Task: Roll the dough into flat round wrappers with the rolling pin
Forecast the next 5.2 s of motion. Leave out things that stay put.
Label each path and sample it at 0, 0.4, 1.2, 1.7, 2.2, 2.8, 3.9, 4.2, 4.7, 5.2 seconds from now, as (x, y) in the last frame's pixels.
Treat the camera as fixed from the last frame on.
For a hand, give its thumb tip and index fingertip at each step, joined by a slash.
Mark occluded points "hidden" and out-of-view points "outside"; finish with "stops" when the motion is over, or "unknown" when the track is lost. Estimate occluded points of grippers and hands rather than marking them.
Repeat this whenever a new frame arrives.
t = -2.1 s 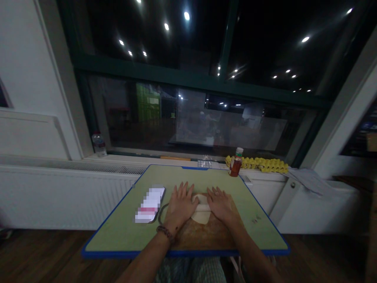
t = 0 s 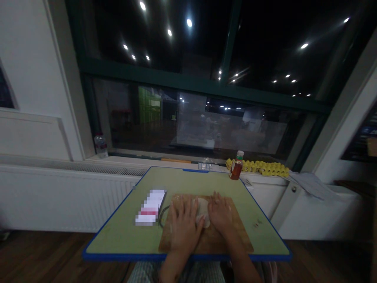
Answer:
wooden rolling pin: (203, 216) (201, 222) (203, 221) (202, 210) (203, 213) (217, 193) (211, 197) (212, 196) (210, 198) (209, 198)
flat round dough wrapper: (201, 211) (201, 211) (201, 211) (201, 211) (201, 211) (199, 212) (191, 211) (197, 212) stops
left hand: (201, 216)/(198, 200) (204, 225)/(198, 205) (206, 225)/(200, 206) (200, 203)/(195, 193) (195, 209)/(195, 193) (210, 227)/(207, 213) (176, 222)/(184, 209) (199, 230)/(198, 210) (208, 231)/(203, 212) (209, 228)/(203, 211)
right hand: (212, 206)/(210, 200) (215, 216)/(211, 204) (213, 215)/(209, 202) (204, 198)/(205, 192) (211, 218)/(209, 210) (224, 200)/(223, 201) (220, 203)/(218, 203) (220, 203)/(219, 203) (219, 204)/(217, 202) (218, 204)/(215, 202)

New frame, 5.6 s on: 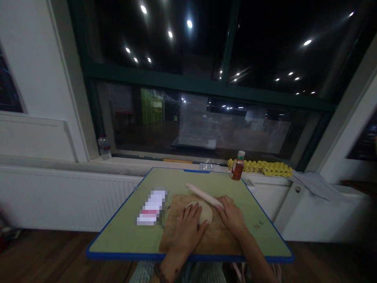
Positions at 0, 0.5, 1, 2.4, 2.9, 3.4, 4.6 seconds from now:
wooden rolling pin: (210, 199) (209, 200) (208, 201) (208, 202) (204, 211) (201, 210) (199, 210)
left hand: (206, 221)/(202, 208) (204, 224)/(201, 210) (205, 232)/(200, 217) (195, 236)/(193, 221) (189, 225)/(189, 209) (189, 199)/(188, 195) (185, 201)/(184, 196)
right hand: (218, 205)/(216, 203) (218, 205)/(215, 203) (217, 207)/(215, 204) (216, 207)/(215, 205) (211, 215)/(211, 210) (217, 208)/(210, 204) (215, 206)/(211, 201)

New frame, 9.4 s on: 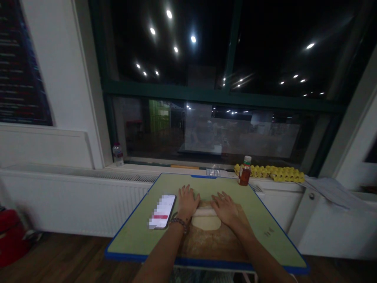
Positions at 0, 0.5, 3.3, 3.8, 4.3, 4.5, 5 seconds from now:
left hand: (198, 194)/(194, 190) (202, 192)/(199, 192) (205, 199)/(202, 195) (208, 205)/(206, 203) (206, 198)/(203, 195) (208, 204)/(206, 202) (207, 201)/(205, 198)

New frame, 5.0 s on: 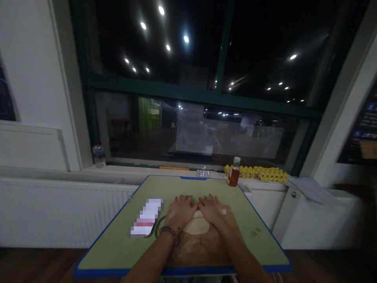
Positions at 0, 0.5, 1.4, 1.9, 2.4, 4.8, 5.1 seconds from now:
wooden rolling pin: (199, 214) (198, 212) (199, 212) (199, 218) (199, 216) (198, 221) (198, 226)
left hand: (196, 204)/(195, 200) (195, 203)/(193, 202) (195, 202)/(195, 199) (196, 208)/(196, 205) (195, 206)/(195, 203) (187, 208)/(188, 198) (186, 217)/(191, 205)

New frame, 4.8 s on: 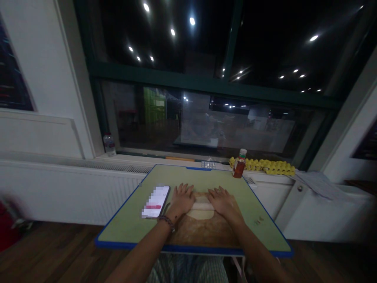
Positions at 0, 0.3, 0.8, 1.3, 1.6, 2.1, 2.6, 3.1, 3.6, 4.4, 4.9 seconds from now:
left hand: (192, 195)/(193, 186) (191, 203)/(196, 192) (191, 203)/(195, 192) unknown
right hand: (211, 198)/(208, 193) (214, 204)/(210, 196) (214, 206)/(209, 199) (209, 195)/(208, 186) (209, 197)/(207, 189) (208, 196)/(206, 190) (209, 204)/(207, 197) (210, 201)/(210, 196) (208, 202)/(207, 196) (207, 206)/(205, 197) (206, 207)/(205, 200)

